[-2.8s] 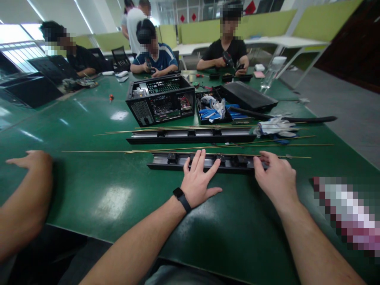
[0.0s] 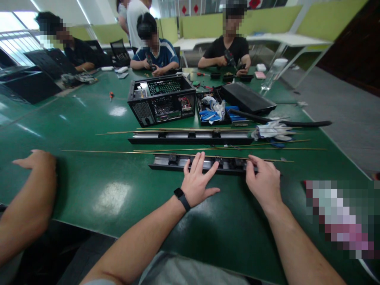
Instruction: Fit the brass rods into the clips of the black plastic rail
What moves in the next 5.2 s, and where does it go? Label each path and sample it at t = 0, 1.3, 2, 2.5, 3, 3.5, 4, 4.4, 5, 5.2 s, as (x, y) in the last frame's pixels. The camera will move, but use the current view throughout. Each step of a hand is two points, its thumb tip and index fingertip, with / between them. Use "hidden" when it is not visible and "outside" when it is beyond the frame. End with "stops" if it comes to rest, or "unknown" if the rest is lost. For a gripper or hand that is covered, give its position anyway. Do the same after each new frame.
long thin brass rod: (178, 154) (171, 154) (179, 153) (175, 153) (168, 153) (165, 153) stops
right hand: (248, 162)/(246, 157) (247, 163)/(246, 155) (263, 162)/(262, 157) (255, 161)/(254, 155) (248, 164)/(244, 155) (248, 165)/(243, 155) (249, 165)/(244, 155) (248, 165)/(243, 154) stops

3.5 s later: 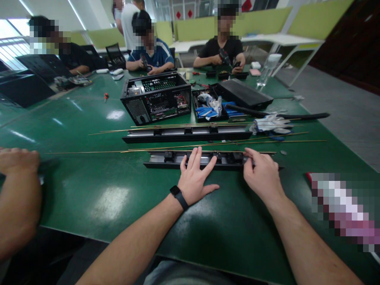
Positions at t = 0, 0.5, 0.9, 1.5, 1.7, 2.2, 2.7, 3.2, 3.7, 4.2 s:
right hand: (248, 159)/(242, 150) (249, 159)/(243, 149) (247, 159)/(242, 149) (246, 160)/(242, 149) (245, 160)/(242, 149) (247, 159)/(243, 150) (248, 160)/(244, 150) (250, 159)/(245, 151) (255, 159)/(251, 151) (262, 157)/(259, 151)

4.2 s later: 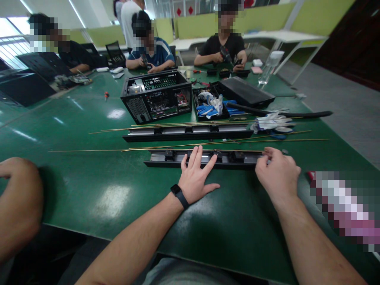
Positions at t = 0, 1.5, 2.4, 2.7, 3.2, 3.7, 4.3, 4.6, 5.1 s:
long thin brass rod: (169, 150) (177, 150) (187, 150) (188, 150) (193, 150) (194, 150) (194, 150) (196, 150) (198, 149)
right hand: (263, 156)/(261, 150) (263, 156)/(261, 147) (259, 156)/(257, 148) (254, 156)/(251, 147) (260, 155)/(257, 149) (255, 156)/(252, 147) (252, 157)/(249, 148) (256, 156)/(254, 149) (257, 156)/(254, 148)

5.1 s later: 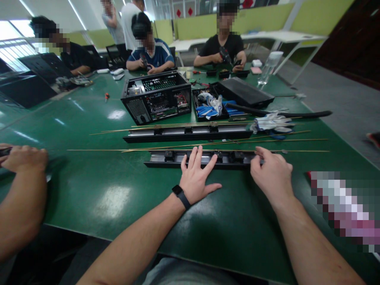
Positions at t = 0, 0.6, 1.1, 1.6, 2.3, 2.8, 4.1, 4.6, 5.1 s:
long thin brass rod: (198, 150) (201, 150) (202, 150) (208, 151) (213, 150) (212, 151) (217, 150) (218, 150) (221, 150)
left hand: (217, 185)/(216, 156) (217, 185)/(216, 156) (218, 185)/(216, 156) (217, 184)/(216, 156) (216, 185)/(216, 156) (215, 176)/(212, 153) (213, 173)/(205, 152) stops

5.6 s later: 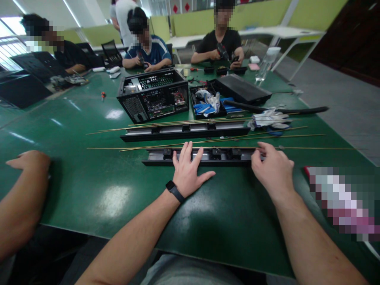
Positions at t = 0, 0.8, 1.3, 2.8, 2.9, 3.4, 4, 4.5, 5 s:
long thin brass rod: (221, 147) (225, 148) (229, 147) (236, 147) (236, 148) (239, 148) (244, 147) (247, 147) (248, 148)

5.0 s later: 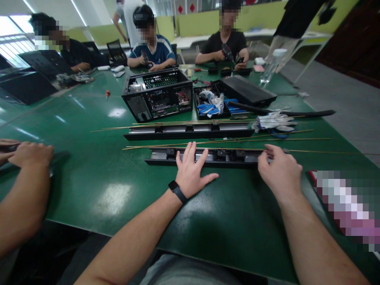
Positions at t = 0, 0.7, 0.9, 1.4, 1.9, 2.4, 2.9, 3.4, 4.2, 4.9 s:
long thin brass rod: (252, 150) (255, 150) (254, 149) (253, 150) (253, 149) (254, 149) (251, 149) (247, 149) (244, 149) (243, 149)
right hand: (262, 152)/(262, 146) (263, 152)/(262, 147) (263, 152)/(262, 146) (262, 152)/(260, 147) (261, 153)/(260, 146) (260, 152)/(259, 147) (246, 156)/(245, 146) (247, 157)/(245, 147) (250, 156)/(248, 147) (222, 169)/(216, 162)

